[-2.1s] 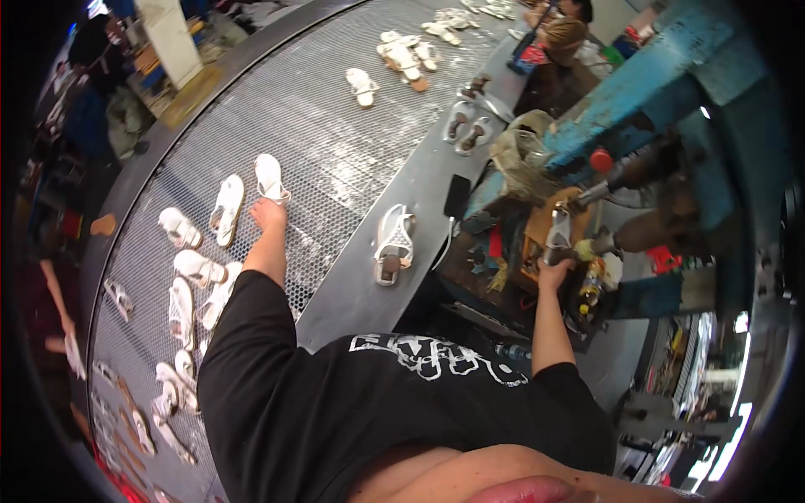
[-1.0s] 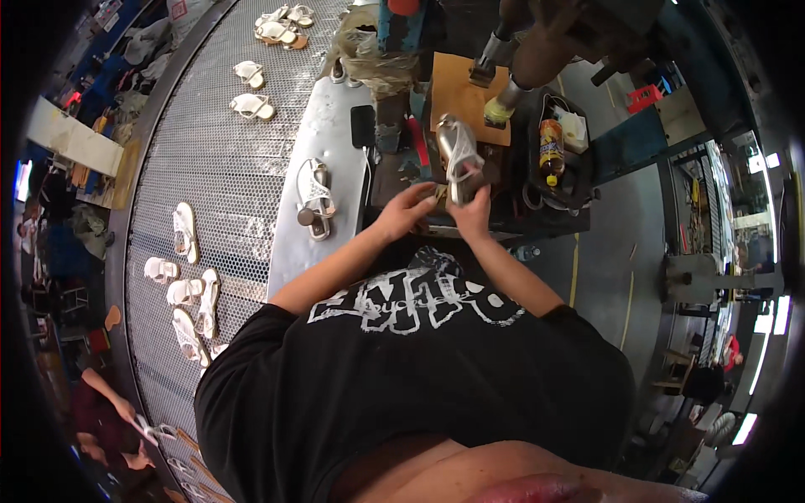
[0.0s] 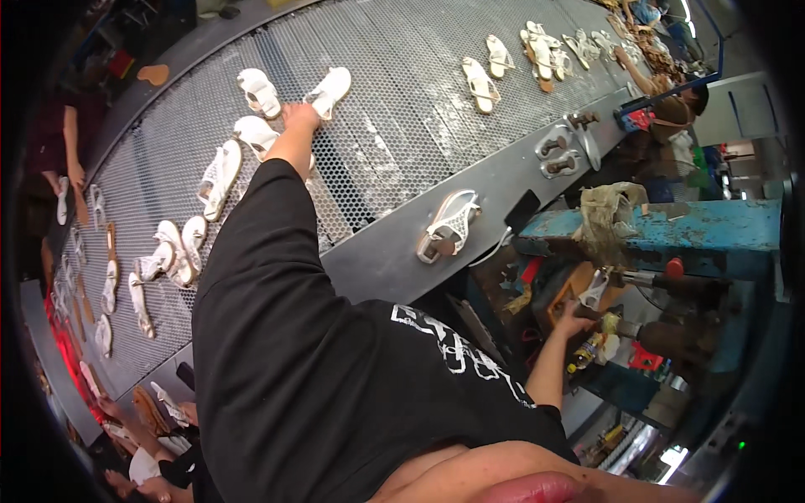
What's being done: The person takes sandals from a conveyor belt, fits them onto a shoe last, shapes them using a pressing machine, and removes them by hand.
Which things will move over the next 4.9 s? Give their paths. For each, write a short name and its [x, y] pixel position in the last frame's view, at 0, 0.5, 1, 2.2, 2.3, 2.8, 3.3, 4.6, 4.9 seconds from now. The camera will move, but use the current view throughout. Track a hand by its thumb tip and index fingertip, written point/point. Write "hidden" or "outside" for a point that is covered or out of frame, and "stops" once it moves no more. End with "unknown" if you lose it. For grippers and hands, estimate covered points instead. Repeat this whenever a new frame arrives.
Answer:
metal shoe last with peg: [591, 299] [520, 288] [536, 329] [584, 302] [573, 306] [484, 295] [535, 342] [569, 313] [502, 307]
white strappy sandal: [595, 289] [521, 245] [494, 71] stops
white strappy sandal: [327, 93] [489, 267] [540, 303] [591, 290] [579, 296] [498, 204] [486, 78] stops
white strappy sandal: [258, 133] [258, 133] [258, 133] [258, 133] [258, 133] [466, 238] [540, 325] [573, 304] [504, 295]
white strappy sandal: [259, 92] [259, 92] [259, 92] [259, 92] [259, 92] [259, 92] [259, 92] [359, 83] [440, 310]
left hand: [317, 116]/[304, 107] [483, 301]/[499, 294] [523, 343]/[533, 321] [305, 130]/[309, 126] [314, 95]/[309, 75] [475, 271]/[486, 268] [511, 352]/[517, 334] [333, 84]/[312, 61] [444, 320]/[456, 320]
right hand: [568, 299]/[590, 316] [493, 301]/[519, 288] [501, 344]/[536, 338] [559, 306]/[581, 320] [550, 311]/[572, 321] [459, 325]/[493, 300] [507, 356]/[543, 348] [545, 318]/[574, 329] [476, 324]/[508, 309]

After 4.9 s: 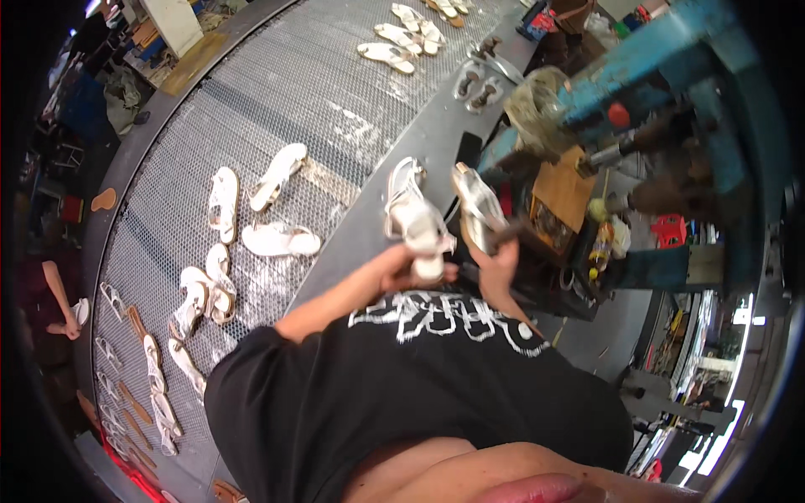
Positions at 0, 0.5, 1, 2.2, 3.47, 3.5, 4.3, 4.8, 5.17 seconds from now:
metal shoe last with peg: [485, 220] [522, 255] [560, 198] [466, 245] [575, 204] [573, 203] [440, 266] [535, 276] [560, 206]
white strappy sandal: [478, 204] [384, 63] [384, 63] hidden hidden hidden hidden hidden hidden
white strappy sandal: [421, 233] [505, 227] [560, 184] [456, 179] [336, 66] [336, 66] [336, 66] [336, 66] hidden
white strappy sandal: [223, 202] [223, 202] [223, 202] [426, 217] [573, 190] [571, 189] [428, 167] [308, 66] [308, 66]
white strappy sandal: [219, 277] [219, 277] [219, 277] [219, 277] [219, 277] [219, 277] [397, 242] [532, 253] [561, 193]
left hand: [437, 250]/[450, 249] [520, 254]/[513, 243] [463, 269]/[468, 254] [439, 247]/[447, 232] [259, 291]/[254, 292] [251, 294]/[248, 296] [410, 262]/[425, 251] [507, 282]/[509, 257] [325, 224]/[336, 197]
right hand: [470, 246]/[492, 220] [492, 291]/[511, 260] [537, 216]/[566, 213] [455, 265]/[466, 233] [557, 212]/[579, 217] [556, 211]/[578, 217] [435, 297]/[454, 254] [508, 299]/[540, 274] [539, 232]/[568, 230]

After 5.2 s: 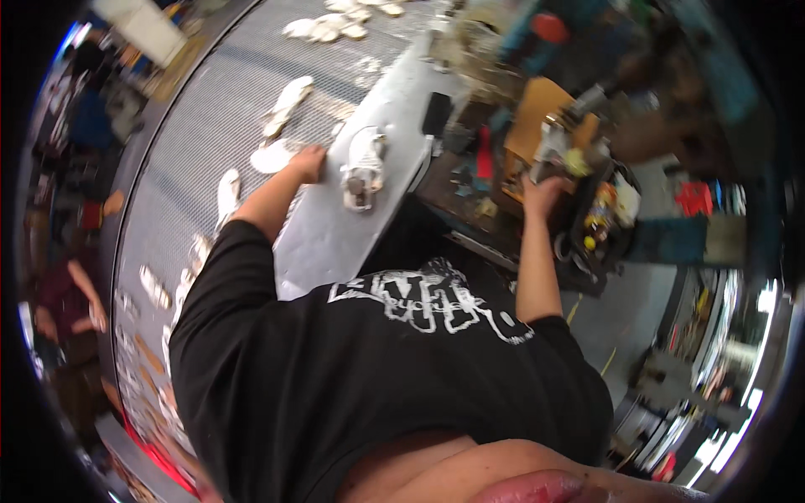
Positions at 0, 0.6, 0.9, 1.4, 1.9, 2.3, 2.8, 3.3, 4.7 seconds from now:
metal shoe last with peg: [550, 153] [548, 158] [548, 158] [548, 158] [500, 193] [335, 203] [320, 218] stops
metal shoe last with peg: [362, 174] [350, 161] [346, 174] [547, 259] [556, 208] [555, 164] [553, 170] [391, 211] [523, 231]
white strappy sandal: [551, 141] [551, 149] [551, 149] [551, 149] [508, 184] [340, 191] [321, 213] stops
white strappy sandal: [277, 156] [251, 186] [328, 136] [529, 230] [546, 197] [562, 159] [562, 167] [400, 87] [316, 39]
white strappy sandal: [365, 162] [364, 152] [345, 117] [327, 38] stops
white strappy sandal: [287, 106] [287, 106] [287, 106] [287, 106] [287, 106] [287, 106] [306, 87] [343, 140] [524, 199]
left hand: [327, 164]/[339, 140] [269, 214]/[247, 188] [334, 164]/[350, 151] [500, 271]/[512, 253] [466, 225]/[485, 196] [322, 235]/[330, 211] [308, 105]/[301, 105] [376, 149]/[392, 147] [504, 219]/[516, 209]
right hand: [530, 180]/[561, 180] [353, 192]/[374, 165] [373, 215]/[385, 181] [500, 280]/[535, 260] [523, 226]/[550, 211] [541, 184]/[565, 179] [534, 189]/[561, 188] [418, 242]/[435, 203] [497, 262]/[523, 239]

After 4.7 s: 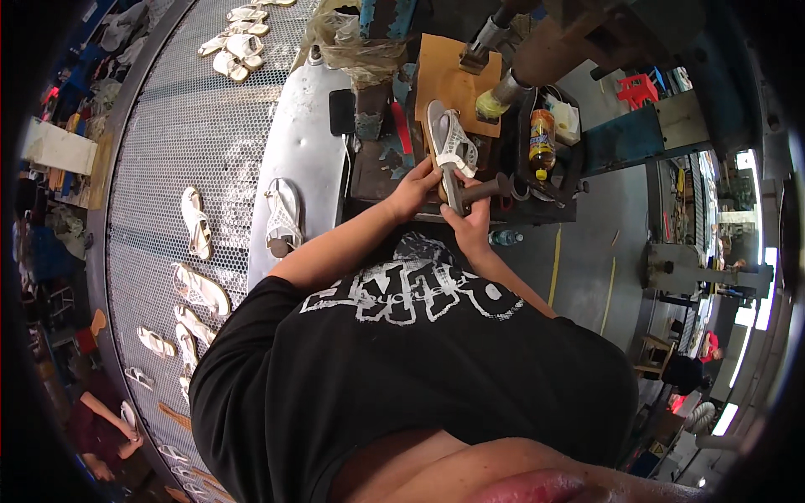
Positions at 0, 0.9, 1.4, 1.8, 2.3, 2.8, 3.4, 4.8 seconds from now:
metal shoe last with peg: [453, 170] [463, 167] [392, 211] [455, 173] [469, 126] [470, 125] [462, 116] [383, 237]
white strappy sandal: [449, 142] [456, 149] [357, 180] [449, 169] [453, 121] [450, 118] [454, 112] [368, 240]
white strappy sandal: [196, 221] [196, 221] [196, 221] [196, 221] [196, 221] [199, 189] [208, 252] [208, 252]
white strappy sandal: [201, 289] [201, 289] [201, 289] [201, 289] [201, 289] [201, 289] [213, 272] [257, 294]
left hand: [440, 168]/[450, 155] [341, 258]/[340, 240] [342, 141]/[380, 135] [404, 195]/[413, 183] [234, 255]/[224, 248] [217, 220]/[199, 222] [246, 274]/[227, 267] [284, 312]/[283, 288]
right hand: [446, 210]/[465, 180] [452, 205]/[468, 182] [410, 263]/[420, 227] [438, 200]/[460, 175] [455, 148]/[484, 134] [450, 151]/[486, 138] [445, 145]/[481, 126] [379, 261]/[391, 226]

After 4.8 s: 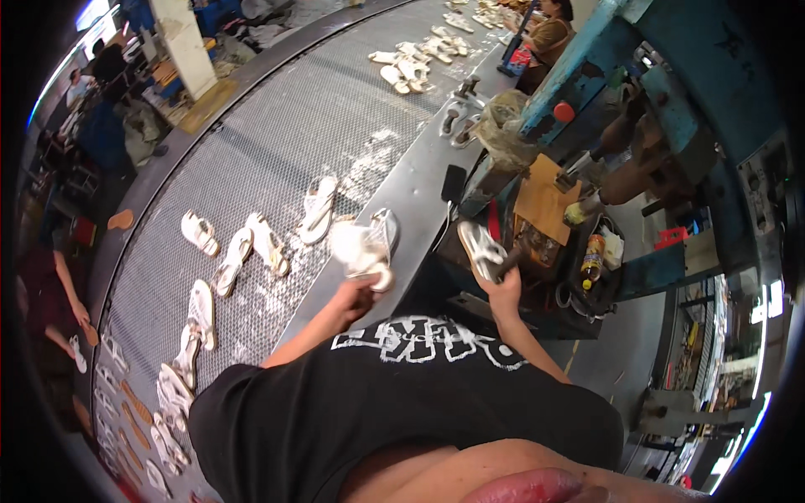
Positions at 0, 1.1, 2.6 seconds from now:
metal shoe last with peg: [487, 255] [539, 216] [435, 263]
white strappy sandal: [481, 249] [362, 80] hidden
white strappy sandal: [318, 207] [318, 207] [362, 202]
white strappy sandal: [361, 251] [544, 207] [368, 155]
left hand: [377, 277]/[382, 262] [469, 301]/[476, 287] [390, 213]/[395, 203]
right hand: [477, 271]/[494, 252] [519, 237]/[539, 233] [452, 305]/[456, 273]

